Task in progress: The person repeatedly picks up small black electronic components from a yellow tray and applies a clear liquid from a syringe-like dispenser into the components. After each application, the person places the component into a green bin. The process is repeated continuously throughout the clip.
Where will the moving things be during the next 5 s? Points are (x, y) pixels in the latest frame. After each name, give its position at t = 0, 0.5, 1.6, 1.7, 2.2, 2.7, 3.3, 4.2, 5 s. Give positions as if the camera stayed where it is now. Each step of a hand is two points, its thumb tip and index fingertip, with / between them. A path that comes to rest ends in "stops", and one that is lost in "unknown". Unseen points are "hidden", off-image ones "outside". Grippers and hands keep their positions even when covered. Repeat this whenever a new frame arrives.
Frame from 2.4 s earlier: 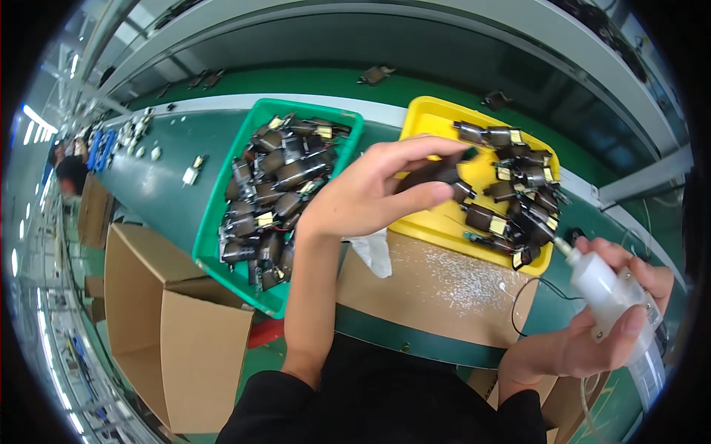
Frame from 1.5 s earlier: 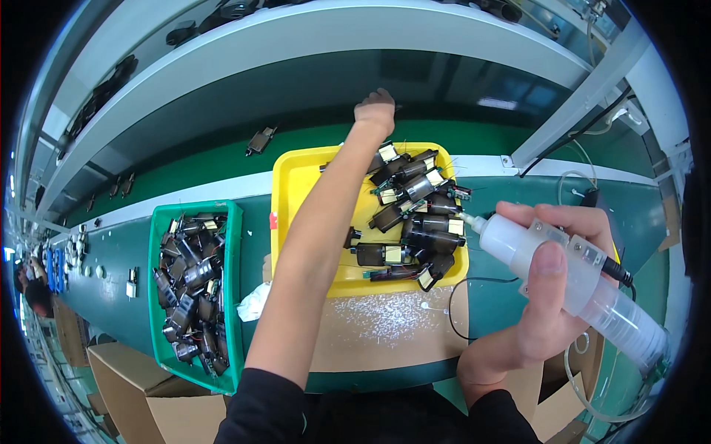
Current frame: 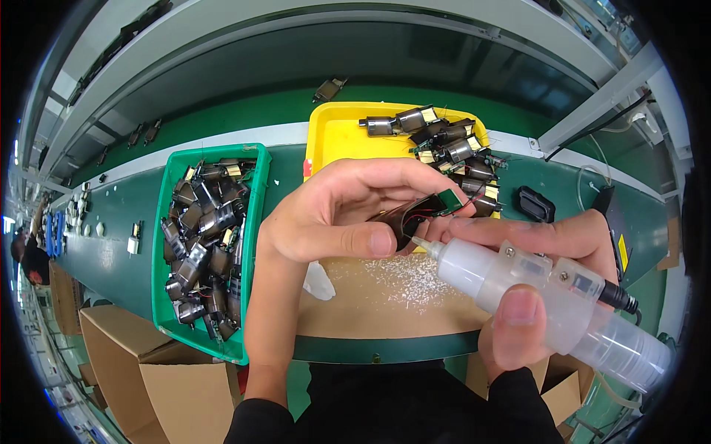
white syringe-like glue dispenser: (544, 305) (536, 319) (533, 315) (535, 316) (536, 314) (563, 329) (634, 261) (595, 299) (576, 302)
black electronic component: (409, 218) (405, 224) (392, 223) (394, 221) (391, 221) (336, 169) hidden hidden hidden
black electronic component: (330, 89) (330, 89) (330, 89) (330, 89) (330, 89) (330, 89) (411, 86) (456, 187) (458, 209)
left hand: (394, 249)/(449, 189) (381, 278)/(442, 208) (379, 279)/(438, 207) (381, 279)/(440, 206) (376, 278)/(438, 207) (322, 191)/(356, 142) (409, 87)/(399, 74) (430, 183)/(480, 156) (443, 270)/(475, 175)
right hand: (513, 294)/(541, 235) (474, 324)/(519, 246) (488, 309)/(530, 237) (492, 307)/(532, 236) (493, 306)/(535, 234) (576, 329)/(576, 246) (655, 243)/(632, 193) (635, 292)/(599, 228) (596, 286)/(579, 231)

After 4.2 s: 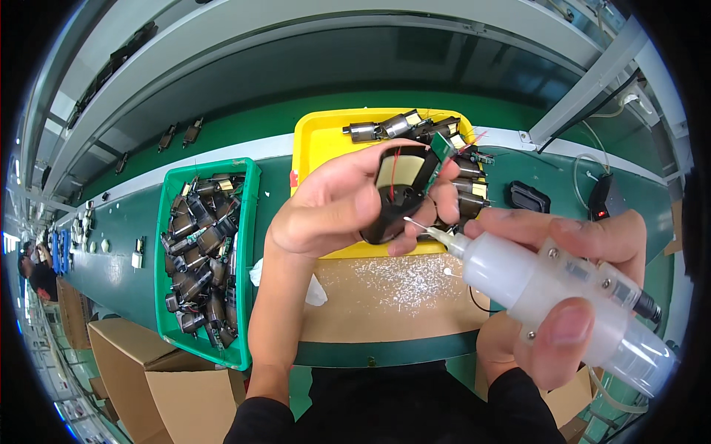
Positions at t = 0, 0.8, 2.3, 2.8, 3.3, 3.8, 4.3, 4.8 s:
white syringe-like glue dispenser: (561, 302) (534, 306) (522, 326) (512, 319) (521, 322) (597, 300) (601, 301) (595, 287)
black electronic component: (400, 191) (389, 213) (364, 228) (353, 226) (341, 227) hidden hidden hidden
black electronic component: (356, 195) (356, 195) (356, 195) (356, 195) (356, 195) (356, 195) (342, 148) (307, 108)
left hand: (372, 189)/(443, 156) (376, 274)/(436, 176) (362, 304)/(424, 210) (354, 310)/(422, 210) (351, 289)/(411, 189) (225, 207)/(216, 171) (348, 164)/(346, 135) (296, 108)/(323, 85)
right hand: (603, 297)/(572, 221) (544, 292)/(546, 226) (500, 271)/(472, 244) (494, 300)/(520, 227) (533, 362)/(547, 246) (631, 284)/(599, 211) (633, 285)/(608, 210) (621, 270)/(595, 196)

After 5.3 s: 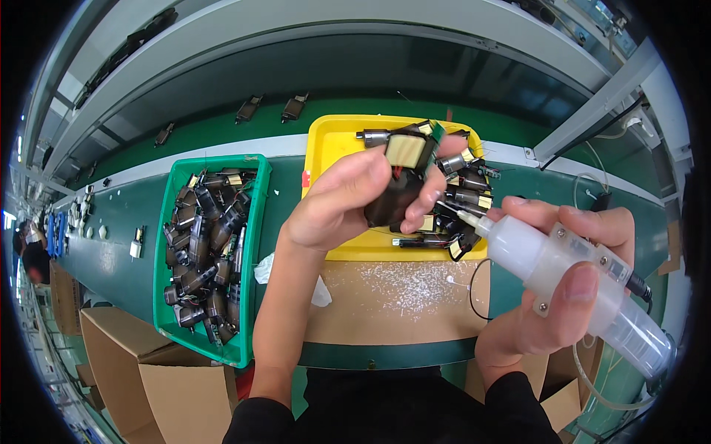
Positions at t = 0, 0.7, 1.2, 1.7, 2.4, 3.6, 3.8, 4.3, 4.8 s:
white syringe-like glue dispenser: (572, 283) (542, 295) (534, 303) (528, 303) (532, 308) (582, 288) (590, 292) (589, 286) (560, 294)
black electronic component: (402, 175) (412, 207) (409, 215) (399, 218) (398, 222) hidden hidden hidden hidden
black electronic component: (410, 231) (410, 231) (410, 231) (410, 231) (410, 231) (410, 231) (416, 226) (401, 146) (421, 216)
left hand: (383, 159)/(446, 152) (391, 251)/(444, 168) (387, 270)/(438, 181) (385, 271)/(438, 182) (379, 281)/(431, 186) (292, 176)/(286, 147) (400, 224)/(409, 200) (396, 137)/(418, 115) (394, 209)/(462, 169)
right hand: (577, 266)/(565, 209) (513, 279)/(533, 222) (490, 289)/(530, 228) (496, 290)/(528, 235) (502, 297)/(528, 238) (615, 268)/(589, 214) (623, 275)/(599, 214) (609, 271)/(591, 214) (563, 275)/(555, 220)

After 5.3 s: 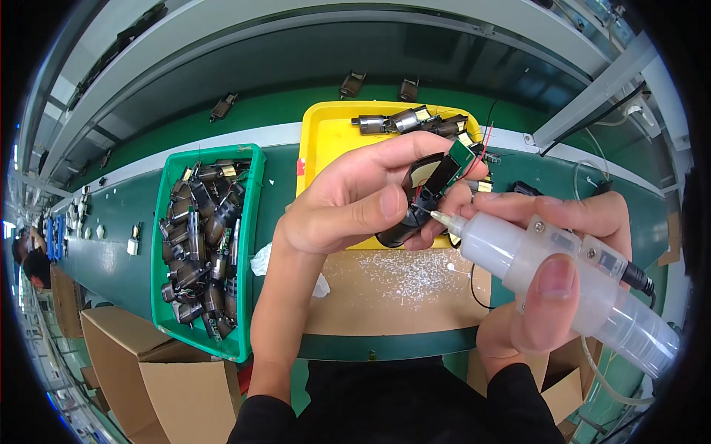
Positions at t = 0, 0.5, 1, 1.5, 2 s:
white syringe-like glue dispenser: (561, 283) (554, 291) (549, 295) stops
left hand: (395, 201)/(453, 146) (390, 215)/(448, 167) (385, 218)/(445, 174) (381, 223)/(440, 174) (372, 230)/(442, 179)
right hand: (561, 263)/(558, 209) (555, 274)/(555, 216) (551, 282)/(556, 223) (566, 282)/(555, 225) (577, 285)/(556, 222)

